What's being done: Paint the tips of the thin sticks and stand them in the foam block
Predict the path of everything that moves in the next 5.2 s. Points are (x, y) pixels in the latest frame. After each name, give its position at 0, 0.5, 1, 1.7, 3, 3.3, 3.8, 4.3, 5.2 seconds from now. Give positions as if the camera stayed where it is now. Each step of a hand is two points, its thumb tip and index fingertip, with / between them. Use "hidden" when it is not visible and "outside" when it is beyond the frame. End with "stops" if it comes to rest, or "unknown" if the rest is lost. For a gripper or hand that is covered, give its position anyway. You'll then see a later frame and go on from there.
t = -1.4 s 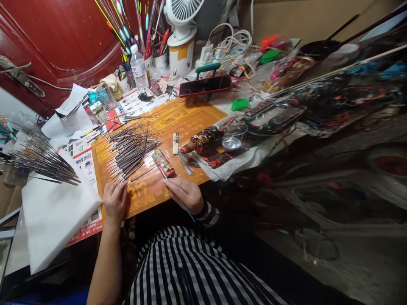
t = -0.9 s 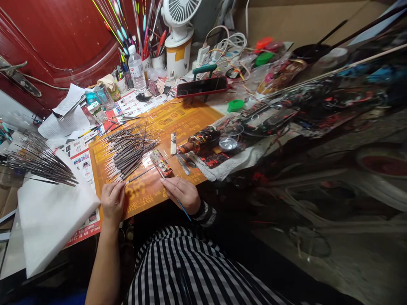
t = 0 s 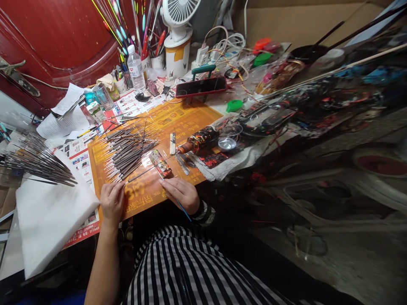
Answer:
blue-handled paintbrush: (176, 200) (175, 199) (171, 204) (149, 215) (148, 214) (148, 214) (148, 215) (155, 223) (153, 222)
thin dark stick: (140, 175) (140, 175) (140, 175) (141, 179) (141, 179) (141, 179) (141, 179) (115, 183) (64, 183)
left hand: (123, 188)/(125, 183) (123, 187)/(125, 183) (123, 188)/(126, 183) (125, 190)/(127, 186) (125, 190)/(127, 186) (125, 190)/(128, 186) (125, 190)/(127, 186) (104, 195)/(107, 191) (77, 195)/(78, 196)
right hand: (167, 189)/(160, 182) (166, 189)/(160, 181) (160, 196)/(154, 189) (145, 208)/(134, 201) (145, 208)/(133, 202) (145, 208)/(133, 201) (145, 208)/(133, 202) (148, 213)/(138, 211) (147, 213)/(137, 211)

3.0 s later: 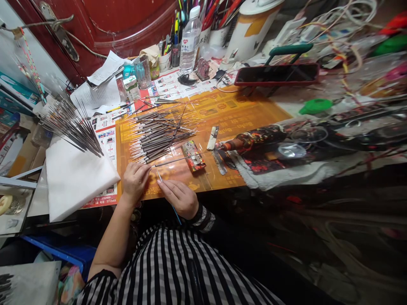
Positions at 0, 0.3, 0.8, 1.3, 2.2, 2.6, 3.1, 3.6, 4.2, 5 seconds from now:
blue-handled paintbrush: (169, 198) (169, 198) (170, 199) (175, 208) (174, 206) (174, 203) (183, 205) (183, 210) (183, 211) (208, 201)
thin dark stick: (168, 163) (168, 163) (168, 163) (140, 160) (89, 149) (91, 147) (91, 149) (86, 151) (81, 147) hidden
left hand: (149, 170)/(151, 167) (149, 170)/(151, 167) (149, 170)/(151, 167) (128, 169)/(130, 166) (98, 163)/(100, 165) (112, 163)/(113, 165) (112, 167)/(114, 171) (100, 164)/(100, 165) (91, 160)/(93, 159) (118, 163)/(119, 163)
right hand: (165, 192)/(157, 183) (166, 192)/(157, 182) (166, 192)/(157, 183) (167, 197)/(161, 192) (166, 197)/(160, 191) (168, 194)/(162, 187) (173, 195)/(167, 188) (172, 197)/(165, 192) (172, 199)/(164, 196) (192, 191)/(185, 184)

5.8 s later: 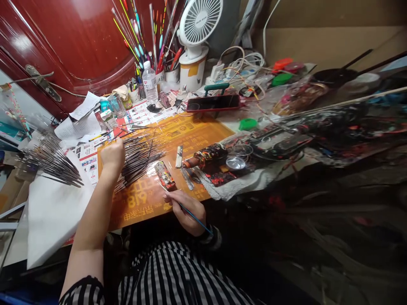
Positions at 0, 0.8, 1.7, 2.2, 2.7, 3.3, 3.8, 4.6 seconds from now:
blue-handled paintbrush: (188, 212) (325, 205) (290, 163) (275, 158) (303, 163) (318, 176) (353, 189) (183, 191)
left hand: (118, 146)/(121, 146) (130, 189)/(128, 187) (127, 191)/(125, 183) (126, 193)/(126, 186) (125, 191)/(124, 186) (131, 255)/(131, 250) unknown
right hand: (174, 201)/(165, 195) (295, 185)/(280, 174) (267, 155)/(252, 158) (255, 154)/(242, 157) (271, 154)/(257, 158) (275, 164)/(263, 163) (290, 168)/(276, 167) (178, 186)/(176, 172)

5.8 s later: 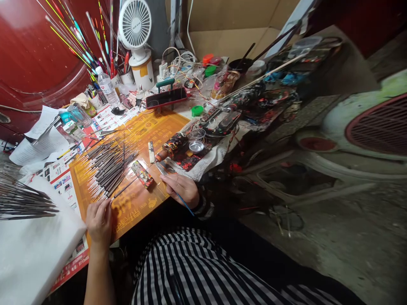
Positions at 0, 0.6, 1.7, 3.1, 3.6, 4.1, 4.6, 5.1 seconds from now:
blue-handled paintbrush: (177, 194) (177, 194) (160, 213) (159, 212) (153, 226) (140, 233) stops
right hand: (167, 186)/(159, 177) (167, 185)/(159, 176) (152, 201)/(145, 195) (151, 202)/(143, 196) (145, 215)/(135, 210) (135, 225)/(122, 221) stops

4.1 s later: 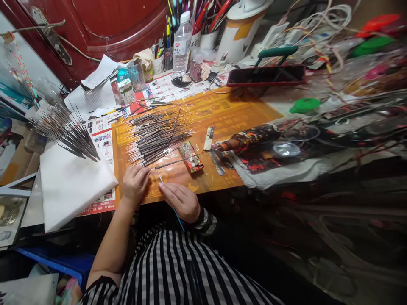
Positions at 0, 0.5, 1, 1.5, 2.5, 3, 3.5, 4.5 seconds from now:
blue-handled paintbrush: (172, 203) (171, 203) (171, 203) (171, 203) (177, 213) (177, 213) (177, 209) (213, 170)
thin dark stick: (167, 164) (167, 164) (167, 164) (167, 165) (79, 155) (80, 154) hidden hidden
left hand: (148, 172)/(151, 171) (149, 173)/(151, 171) (149, 173)/(151, 171) (149, 173)/(151, 171) (93, 169)/(93, 170) (90, 167)/(92, 167) (108, 166)/(109, 168) (139, 169)/(141, 165)
right hand: (166, 195)/(158, 186) (166, 194)/(159, 185) (166, 195)/(158, 186) (167, 195)/(159, 185) (168, 202)/(163, 197) (168, 201)/(163, 196) (168, 199)/(163, 191) (207, 165)/(206, 148)

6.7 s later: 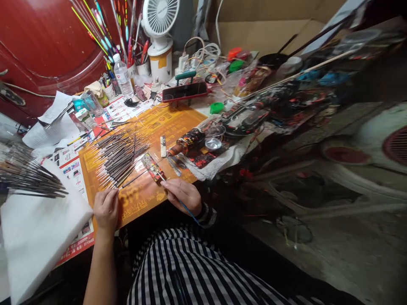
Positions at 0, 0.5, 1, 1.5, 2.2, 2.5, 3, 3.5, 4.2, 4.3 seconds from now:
blue-handled paintbrush: (181, 202) (170, 203) (170, 203) (169, 203) (148, 224) (145, 221) stops
right hand: (169, 190)/(164, 182) (160, 193)/(155, 185) (160, 192)/(154, 185) (160, 192)/(153, 185) (141, 215)/(130, 209) stops

